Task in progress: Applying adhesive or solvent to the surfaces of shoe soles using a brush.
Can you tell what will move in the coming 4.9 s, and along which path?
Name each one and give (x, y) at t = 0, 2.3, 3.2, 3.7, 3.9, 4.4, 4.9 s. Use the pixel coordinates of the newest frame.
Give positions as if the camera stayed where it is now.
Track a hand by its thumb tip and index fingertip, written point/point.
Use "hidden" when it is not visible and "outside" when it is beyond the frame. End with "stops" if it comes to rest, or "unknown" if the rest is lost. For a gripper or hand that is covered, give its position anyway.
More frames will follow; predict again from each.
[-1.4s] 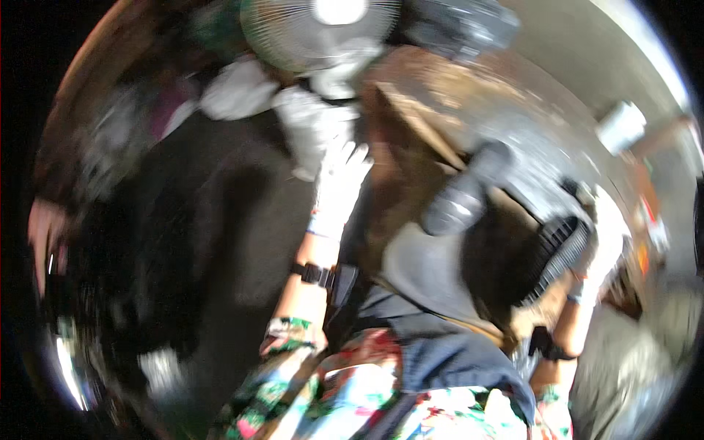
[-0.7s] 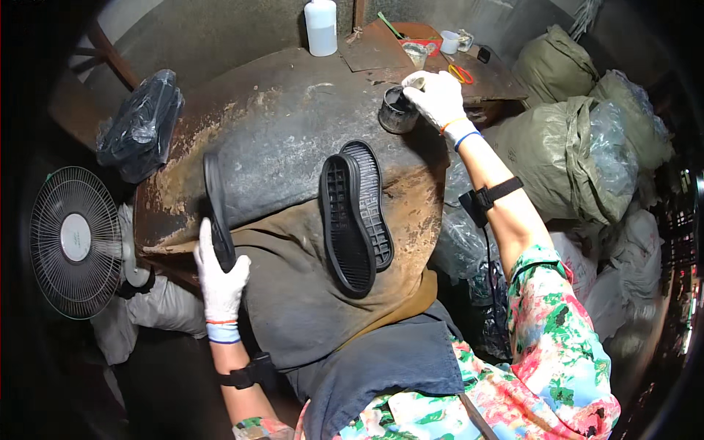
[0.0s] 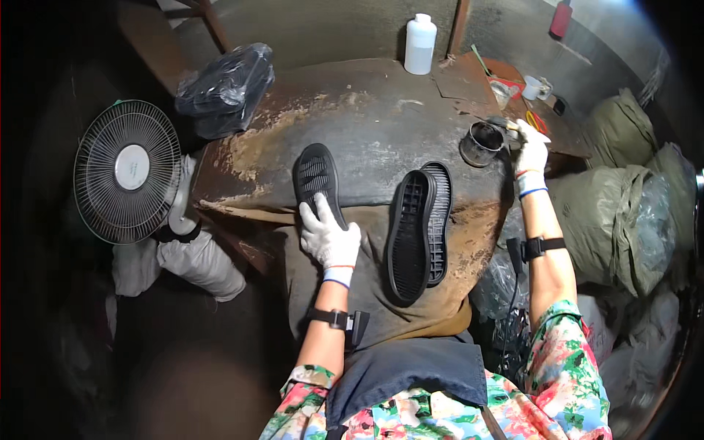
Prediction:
wooden-handled brush: (510, 125) (413, 156) (408, 164) (369, 271) (380, 289) (401, 202) (501, 111)
black rubber shoe sole: (318, 192) (389, 242) (374, 238) (349, 213) (324, 202) (352, 208) (348, 221)
left hand: (355, 226)/(314, 197) (349, 233)/(396, 238) (341, 230)/(392, 227) (321, 227)/(351, 209) (284, 218)/(341, 202) (319, 233)/(336, 218) (313, 232)/(363, 225)
right hand: (522, 125)/(517, 120) (406, 162)/(407, 154) (407, 178)/(400, 168) (373, 279)/(355, 268) (392, 296)/(375, 290) (384, 211)/(385, 203) (487, 110)/(492, 108)

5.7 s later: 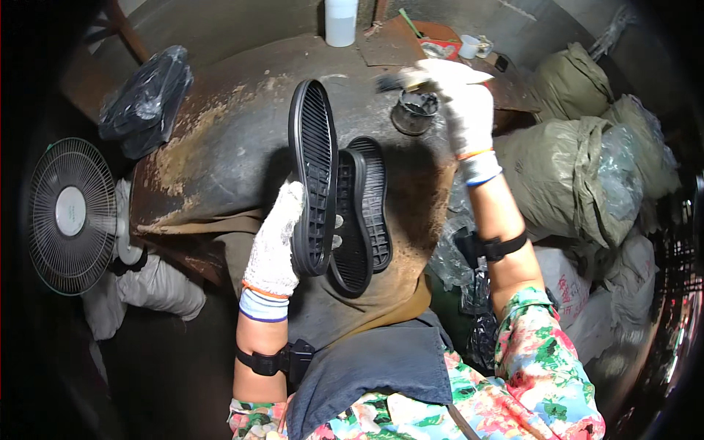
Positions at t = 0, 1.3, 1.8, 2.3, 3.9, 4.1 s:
wooden-handled brush: (416, 78) (342, 144) (319, 194) (308, 261) (318, 140) (338, 144)
black rubber shoe sole: (313, 178) (325, 232) (307, 234) (300, 220) (154, 439) hidden
left hand: (278, 191)/(315, 188) (283, 230)/(340, 225) (273, 236)/(327, 225) (283, 246)/(311, 216) outside/(149, 423) (162, 341)/(146, 331)
right hand: (429, 82)/(420, 71) (334, 150)/(330, 143) (332, 198)/(321, 187) (318, 272)/(296, 267) (321, 133)/(314, 122) (342, 139)/(332, 124)

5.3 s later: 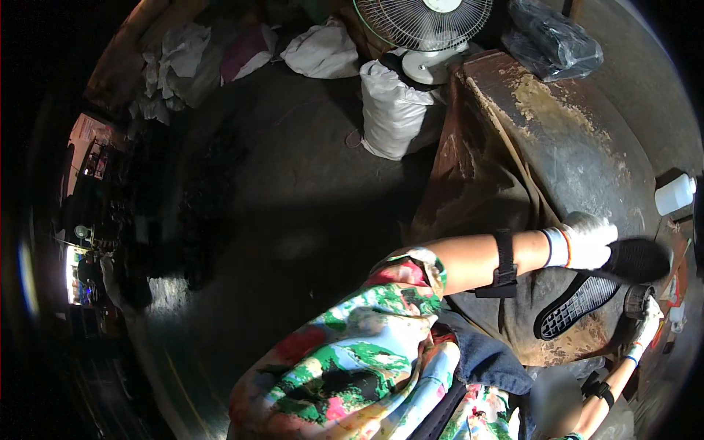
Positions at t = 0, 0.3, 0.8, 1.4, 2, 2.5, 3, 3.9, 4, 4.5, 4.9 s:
wooden-handled brush: (647, 299) (645, 307) (655, 291) (614, 271) (602, 299) (630, 273) (625, 261) (558, 304) (576, 298) (582, 263) (606, 272)
black rubber shoe sole: (621, 260) (587, 213) (625, 234) (591, 267) (605, 258) (578, 272) (576, 270) (601, 199) (603, 200) (601, 223) (584, 232)
left hand: (603, 253)/(599, 247) (555, 194)/(567, 203) (595, 191)/(620, 231) (573, 229)/(589, 269) (576, 245)/(589, 227) (566, 242)/(566, 271) (564, 231)/(577, 270) (555, 161)/(591, 205) (556, 167)/(586, 200) (553, 246)/(558, 238) (553, 254)/(556, 251)
right hand: (650, 303)/(649, 295) (648, 312)/(648, 304) (650, 297)/(656, 292) (616, 273)/(618, 266) (595, 295)/(602, 288) (624, 269)/(631, 266) (623, 260)/(628, 252) (551, 323)/(556, 304) (565, 301)/(572, 288) (564, 260)/(569, 252) (599, 266)/(601, 254)

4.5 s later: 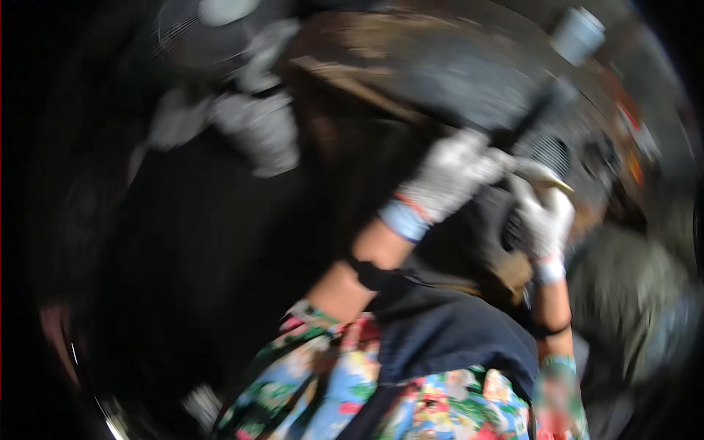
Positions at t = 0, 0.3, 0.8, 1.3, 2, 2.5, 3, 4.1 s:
wooden-handled brush: (530, 173) (563, 167) (551, 104) (574, 129) (640, 177) (608, 153) (620, 139) (567, 211)
black rubber shoe sole: (530, 123) (518, 144) (226, 210) hidden hidden hidden hidden hidden
black rubber shoe sole: (533, 181) (533, 181) (533, 181) (533, 181) (520, 200) (534, 188) (558, 149) (543, 174)
left hand: (489, 171)/(490, 161) (490, 184)/(495, 175) (203, 236)/(238, 209) (447, 155)/(446, 157) (498, 194)/(496, 171) (495, 182)/(514, 175) (507, 118)/(550, 148) (503, 154)/(510, 148)
right hand: (508, 180)/(510, 167) (552, 165)/(548, 151) (570, 121)/(566, 97) (587, 153)/(592, 140) (641, 175)/(643, 166) (609, 153)/(609, 148) (621, 155)/(621, 144) (562, 212)/(563, 201)

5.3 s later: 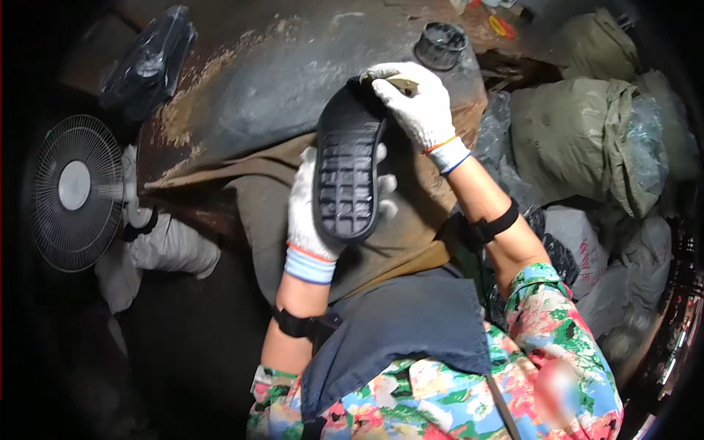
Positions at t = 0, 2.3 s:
wooden-handled brush: (385, 84) (428, 45)
left hand: (309, 153)/(367, 140) (191, 234)/(194, 216)
right hand: (379, 87)/(375, 77) (467, 60)/(448, 40)

